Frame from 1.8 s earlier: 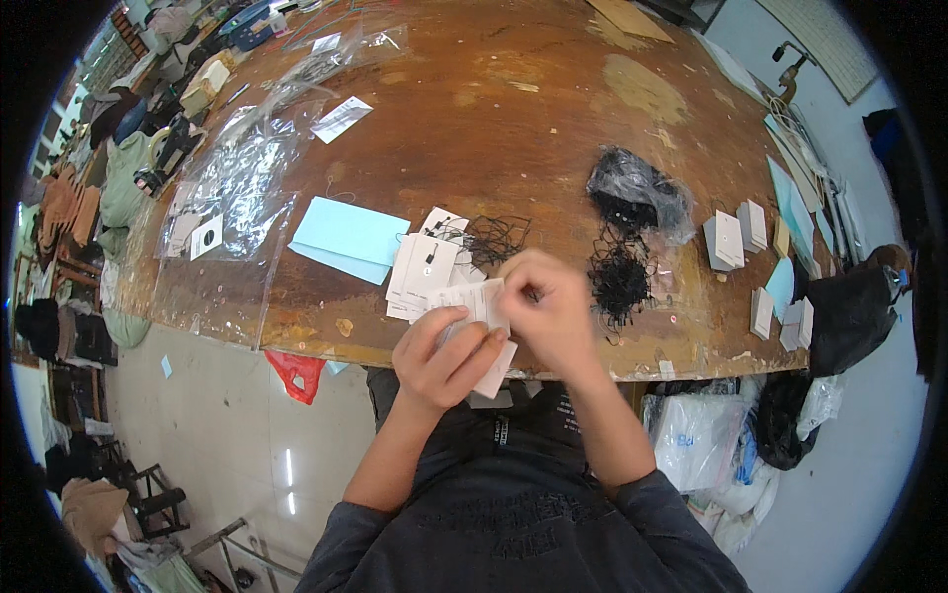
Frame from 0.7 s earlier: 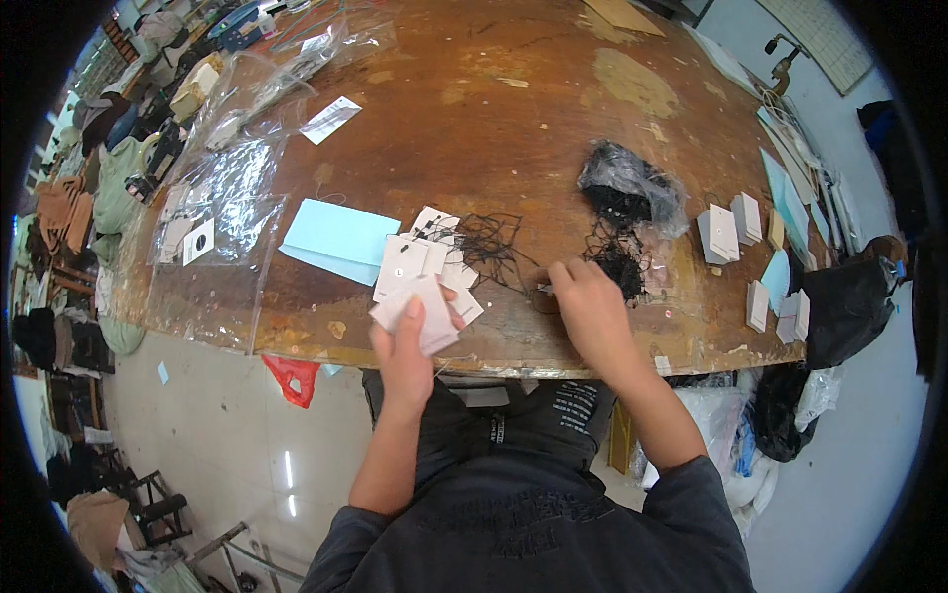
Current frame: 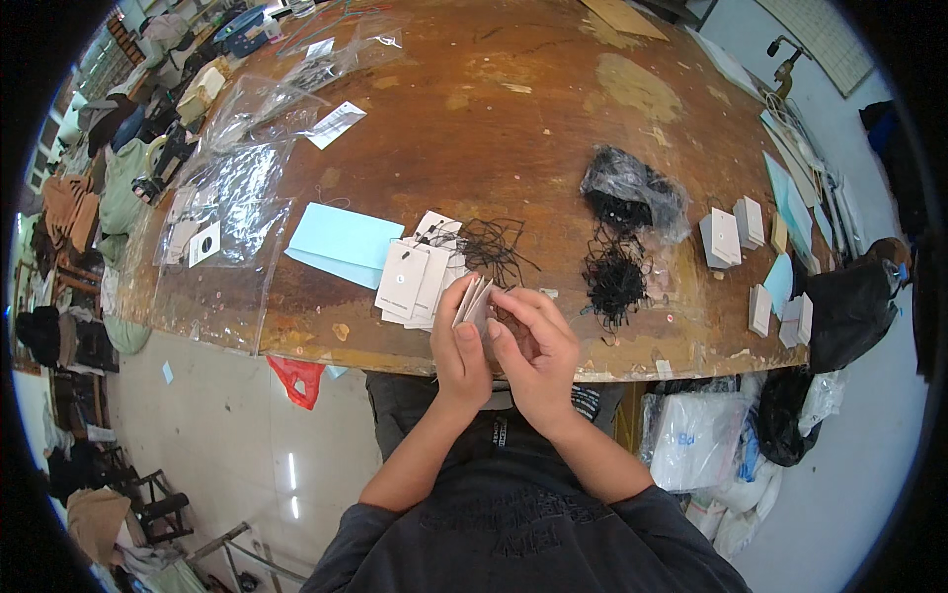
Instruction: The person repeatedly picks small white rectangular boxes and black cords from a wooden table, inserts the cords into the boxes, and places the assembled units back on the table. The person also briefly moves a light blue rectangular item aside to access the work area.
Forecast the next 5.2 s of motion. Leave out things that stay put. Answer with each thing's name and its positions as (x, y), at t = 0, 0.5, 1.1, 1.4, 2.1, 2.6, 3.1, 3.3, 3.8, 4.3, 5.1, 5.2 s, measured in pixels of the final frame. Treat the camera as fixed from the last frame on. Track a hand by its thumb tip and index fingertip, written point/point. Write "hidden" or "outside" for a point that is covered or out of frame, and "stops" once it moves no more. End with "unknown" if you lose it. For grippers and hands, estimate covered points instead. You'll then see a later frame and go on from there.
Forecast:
small stack of white tags: (474, 305) (461, 315) (480, 327) (483, 340) (461, 310) (432, 308) (459, 306) (454, 314) (458, 324) (415, 302) (505, 326) (491, 327)
left hand: (458, 321)/(468, 278) (456, 303)/(461, 286) (484, 317)/(484, 305) (483, 322)/(484, 315) (492, 308)/(485, 291) (443, 289)/(446, 278) (462, 303)/(460, 291) (467, 311)/(457, 296) (478, 322)/(464, 302) (441, 295)/(435, 280) (528, 319)/(535, 309) (508, 310)/(513, 300)
right hand: (496, 325)/(498, 295) (511, 300)/(512, 293) (498, 305)/(502, 305) (562, 265)/(567, 280) (618, 281)/(620, 266) (573, 311)/(572, 310) (503, 313)/(502, 319) (501, 300)/(499, 298) (486, 300)/(488, 299) (582, 253)/(590, 267) (540, 313)/(540, 293) (536, 324)/(534, 308)

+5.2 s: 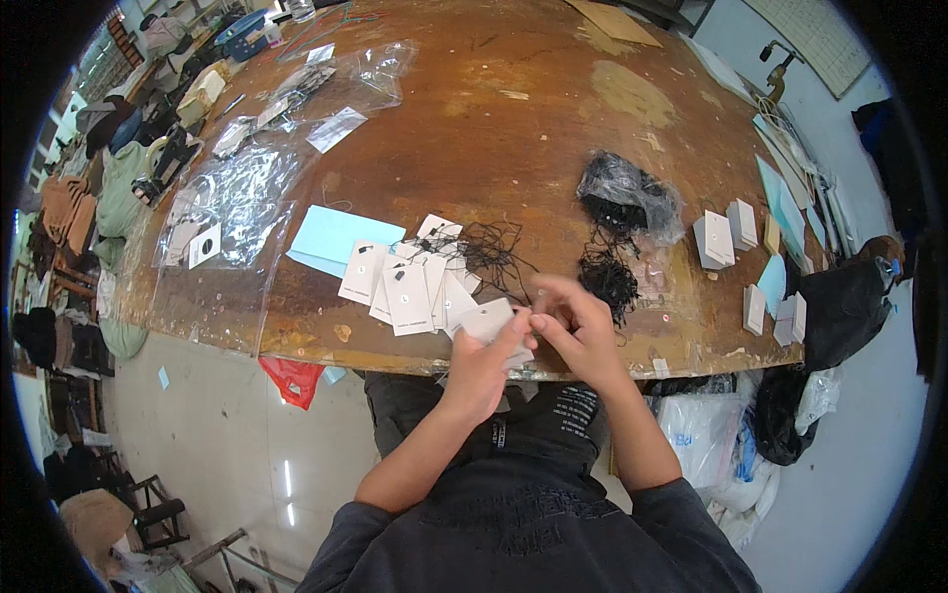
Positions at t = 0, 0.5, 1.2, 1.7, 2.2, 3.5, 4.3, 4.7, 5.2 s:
small stack of white tags: (492, 328) (473, 308) (458, 315) hidden hidden hidden hidden hidden hidden
bunch of white tags with black cords: (416, 277) (416, 277) (416, 277) (415, 282) (422, 264) (451, 255) (488, 242) (494, 235) (490, 234)
light blue folded paper: (342, 242) (342, 242) (342, 242) (342, 242) (342, 242) (342, 242) (342, 242) (351, 237) (372, 239)
left hand: (509, 310)/(513, 300) (475, 304)/(470, 291) (457, 336)/(470, 326) (371, 271)/(336, 251) (428, 297)/(398, 258) (394, 290)/(386, 250) (450, 308)/(430, 290) (367, 260)/(368, 226) (331, 213)/(349, 200)
right hand: (536, 324)/(534, 308) (518, 296)/(520, 293) (480, 317)/(480, 320) (484, 294)/(507, 265) (438, 277)/(482, 242) (462, 262)/(470, 241) (502, 258)/(508, 235) (504, 244)/(514, 225) (498, 250)/(510, 226)

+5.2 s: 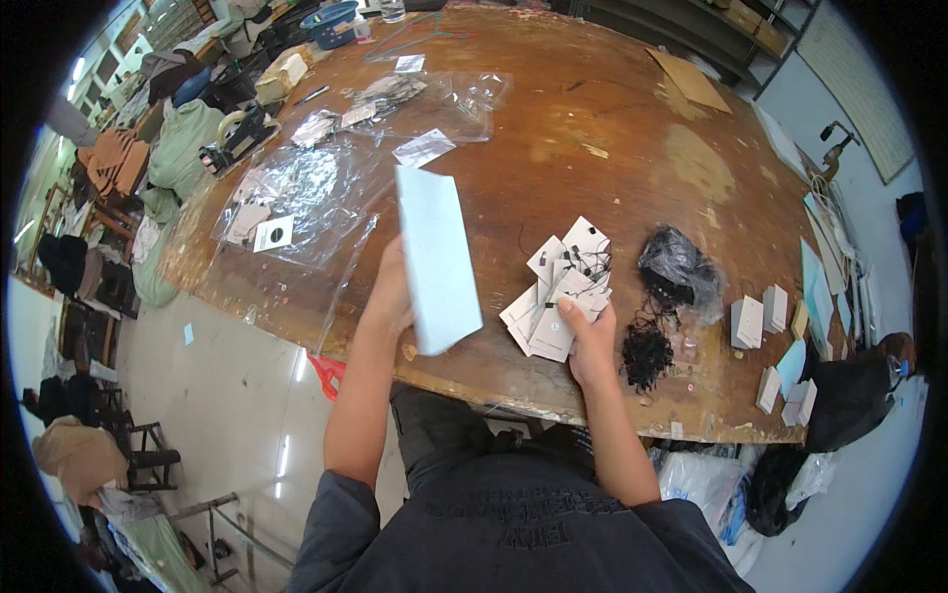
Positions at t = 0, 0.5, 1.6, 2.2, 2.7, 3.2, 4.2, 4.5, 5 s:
bunch of white tags with black cords: (560, 291) (517, 289) (315, 160) (330, 159) stops
light blue folded paper: (438, 259) (323, 412) (318, 447) stops
large clear plastic bag: (301, 216) (301, 216) (275, 200) (292, 206) (276, 237) (286, 224) stops
left hand: (416, 238)/(433, 228) (330, 321)/(324, 308) (366, 175)/(366, 161) (401, 191)/(383, 159) (323, 279)/(297, 258) (549, 325)/(542, 286) (687, 429)/(702, 410) (683, 419)/(697, 403) (684, 412)/(698, 401)
right hand: (562, 302)/(574, 280) (521, 302)/(533, 279) (346, 152)/(350, 156) (440, 228)/(440, 214) (471, 313)/(469, 293) (650, 355)/(671, 336) (779, 413)/(791, 415) (769, 342)/(783, 342) (762, 307)/(773, 306)

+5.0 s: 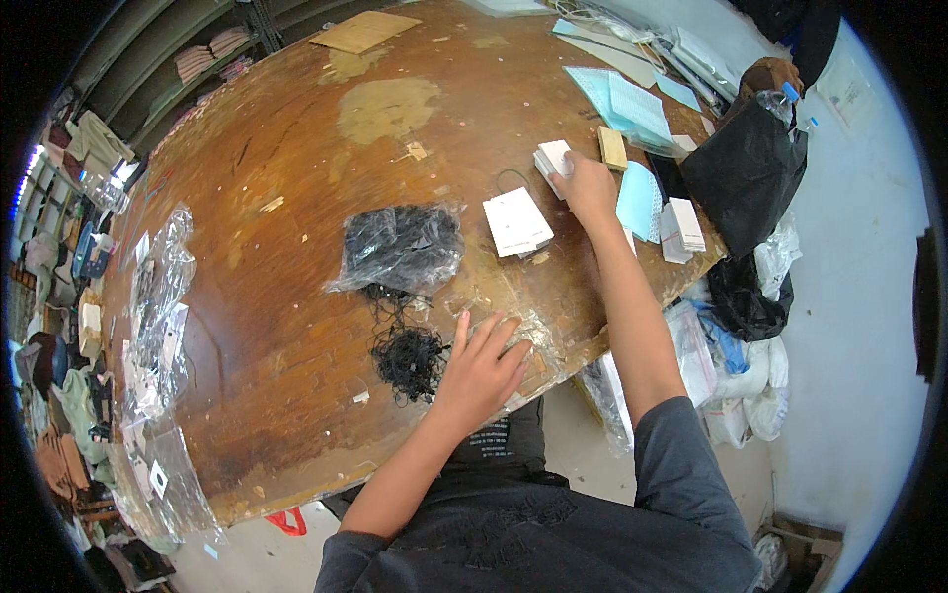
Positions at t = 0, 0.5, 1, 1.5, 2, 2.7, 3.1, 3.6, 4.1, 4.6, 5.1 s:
thick stack of white tags: (555, 163) (372, 350) (329, 458) (318, 439) (270, 444) (275, 438) (262, 452) (258, 457) (272, 454) (250, 449) (321, 409)
tangle of black cords: (409, 360) (409, 360) (409, 360) (392, 371) (320, 402) (320, 403) (320, 403) (320, 403) (320, 403) (320, 403) (293, 403)
left hand: (521, 366)/(526, 345) (403, 385)/(383, 326) (334, 455)/(345, 435) (323, 436)/(330, 415) (279, 443)/(274, 419) (294, 437)/(274, 417) (284, 442)/(277, 420) (279, 437)/(268, 422) (291, 449)/(273, 442) (260, 433)/(253, 423) (341, 407)/(338, 384)
right hand: (553, 176)/(568, 162) (415, 386)/(405, 333) (394, 469)/(359, 432) (386, 385)/(375, 373) (320, 327)/(322, 320) (291, 397)/(294, 397) (277, 438)/(279, 434) (271, 437)/(273, 433) (271, 424)/(278, 430) (368, 318)/(368, 307) (327, 298)/(320, 280)

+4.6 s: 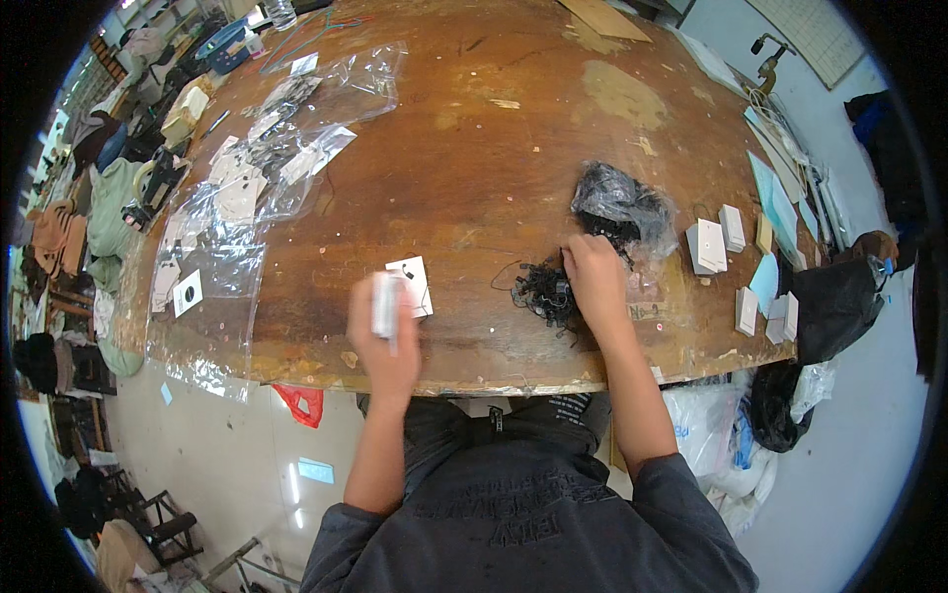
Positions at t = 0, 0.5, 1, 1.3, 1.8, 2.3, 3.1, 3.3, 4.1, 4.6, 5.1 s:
thick stack of white tags: (387, 307) (497, 304) (390, 322) (409, 315) (424, 326) (440, 354) (361, 318) (406, 333) (432, 334) (427, 318) (423, 329)
tangle of black cords: (548, 292) (576, 275) (563, 287) stops
left hand: (410, 296)/(399, 282) (519, 312)/(515, 290) (408, 321)/(415, 285) (425, 317)/(421, 285) (448, 322)/(436, 304) (449, 335)/(443, 319) (368, 315)/(357, 292) (416, 329)/(413, 306) (436, 331)/(443, 310) (443, 320)/(434, 294) (447, 321)/(432, 303)
right hand: (569, 248)/(574, 240) (629, 210)/(629, 194) (486, 318)/(490, 307) (578, 272)/(575, 283) (471, 293)/(471, 297) (457, 307)/(459, 306) (546, 267)/(545, 259) (537, 281)/(529, 269) (611, 243)/(616, 236) (457, 333)/(463, 330) (455, 312)/(460, 311)

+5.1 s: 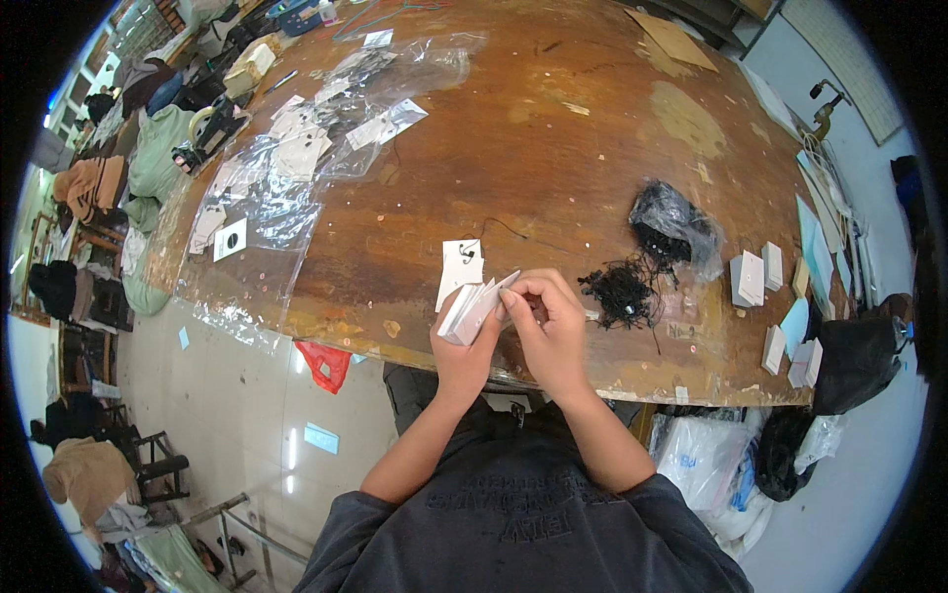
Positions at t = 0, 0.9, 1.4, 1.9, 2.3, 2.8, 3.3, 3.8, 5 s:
thick stack of white tags: (472, 310) (392, 276) (513, 309) (467, 296) (470, 309) (492, 331) (387, 266) (504, 328) (459, 324)
left hand: (497, 306)/(484, 287) (426, 271)/(407, 254) (526, 317)/(533, 287) (475, 289)/(473, 269) (493, 307)/(482, 289) (494, 316)/(492, 299) (425, 265)/(411, 253) (503, 326)/(519, 293) (495, 334)/(507, 293)
right hand: (508, 298)/(512, 298) (596, 264)/(601, 255) (544, 278)/(544, 262) (605, 277)/(603, 282) (517, 291)/(519, 288) (509, 295)/(506, 298) (577, 321)/(583, 307) (539, 304)/(538, 296) (559, 340)/(541, 323)

